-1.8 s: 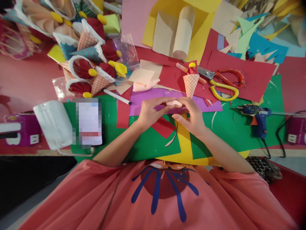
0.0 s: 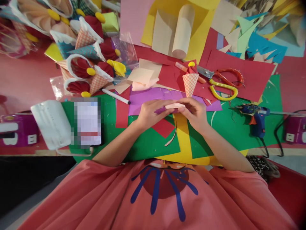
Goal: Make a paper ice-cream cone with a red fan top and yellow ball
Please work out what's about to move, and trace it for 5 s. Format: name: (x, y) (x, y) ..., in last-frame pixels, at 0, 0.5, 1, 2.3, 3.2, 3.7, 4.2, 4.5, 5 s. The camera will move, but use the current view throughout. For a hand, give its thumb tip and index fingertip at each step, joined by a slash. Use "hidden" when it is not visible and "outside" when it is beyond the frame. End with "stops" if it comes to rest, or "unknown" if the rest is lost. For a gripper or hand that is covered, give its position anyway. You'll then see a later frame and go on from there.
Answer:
right hand: (176, 108)/(175, 102) (175, 108)/(174, 106) (172, 113)/(171, 104) (174, 111)/(174, 96) (174, 109)/(173, 104) (175, 110)/(173, 108) (174, 111)/(171, 109) (174, 113)/(175, 98) (175, 109)/(174, 105)

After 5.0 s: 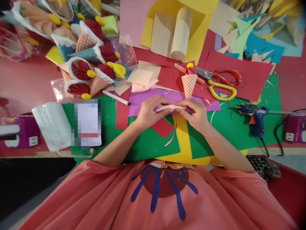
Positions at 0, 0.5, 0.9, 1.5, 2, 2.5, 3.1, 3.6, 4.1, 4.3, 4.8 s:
pale pink clay strip: (171, 107) (169, 106) (172, 108) (173, 106) (174, 107) (177, 106) (178, 106) (178, 111) stops
left hand: (174, 110)/(172, 105) (175, 112)/(173, 101) (172, 109)/(172, 106) (173, 109)/(173, 105) (177, 109)/(173, 108) (177, 111)/(173, 107) (176, 107)/(172, 108) (181, 112)/(173, 112) (180, 112)/(171, 111) (180, 111)/(172, 112) (180, 112)/(174, 116)

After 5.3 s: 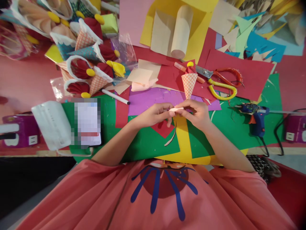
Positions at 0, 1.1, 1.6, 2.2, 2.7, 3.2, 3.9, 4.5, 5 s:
left hand: (180, 112)/(174, 117) (178, 117)/(173, 119) (177, 109)/(172, 117) (180, 111)/(172, 119) (180, 114)/(171, 119) (179, 109)/(172, 109) (175, 108)/(170, 104) (174, 110)/(172, 102) (174, 114)/(172, 102)

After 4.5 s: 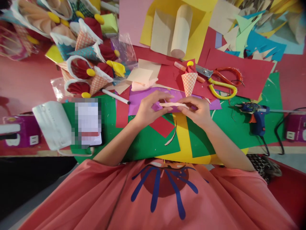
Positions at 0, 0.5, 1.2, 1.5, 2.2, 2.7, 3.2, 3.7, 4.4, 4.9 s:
left hand: (174, 109)/(172, 101) (174, 114)/(172, 101) (175, 111)/(171, 107) (174, 112)/(174, 102) (173, 112)/(173, 97) (172, 108)/(171, 104) (173, 110)/(173, 104) (174, 112)/(173, 101) (171, 107)/(171, 105) (173, 110)/(173, 105)
right hand: (175, 107)/(175, 106) (176, 108)/(174, 106) (175, 111)/(173, 108) (176, 108)/(174, 109) (176, 107)/(173, 108) (172, 113)/(172, 107) stops

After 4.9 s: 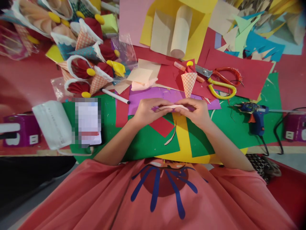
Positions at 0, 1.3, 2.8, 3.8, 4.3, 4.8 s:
pale pink clay strip: (173, 107) (174, 104) (167, 105) (158, 103) (160, 104) (161, 103)
checkered paper cone with red fan top and yellow ball: (189, 80) (189, 80) (189, 80) (182, 82) (171, 108) (172, 108)
left hand: (173, 109)/(172, 105) (173, 105)/(169, 103) (174, 106)/(169, 106) (162, 96)/(161, 103) (167, 101)/(164, 101) (166, 100)/(163, 104)
right hand: (173, 110)/(173, 104) (174, 110)/(173, 99) (185, 91)/(194, 75) (191, 87)/(187, 83) (169, 125)/(167, 92) (169, 114)/(173, 97)

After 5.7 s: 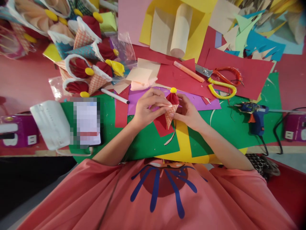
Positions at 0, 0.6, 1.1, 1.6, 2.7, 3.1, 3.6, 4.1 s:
pale pink clay strip: (167, 107) (169, 107) (170, 107) (173, 107) (174, 106) stops
right hand: (167, 115)/(170, 97) (167, 116)/(169, 98) (172, 107)/(171, 99) (176, 107)/(171, 97) (173, 110)/(171, 100) (174, 107)/(172, 97) (177, 103)/(172, 99) (178, 102)/(173, 103)

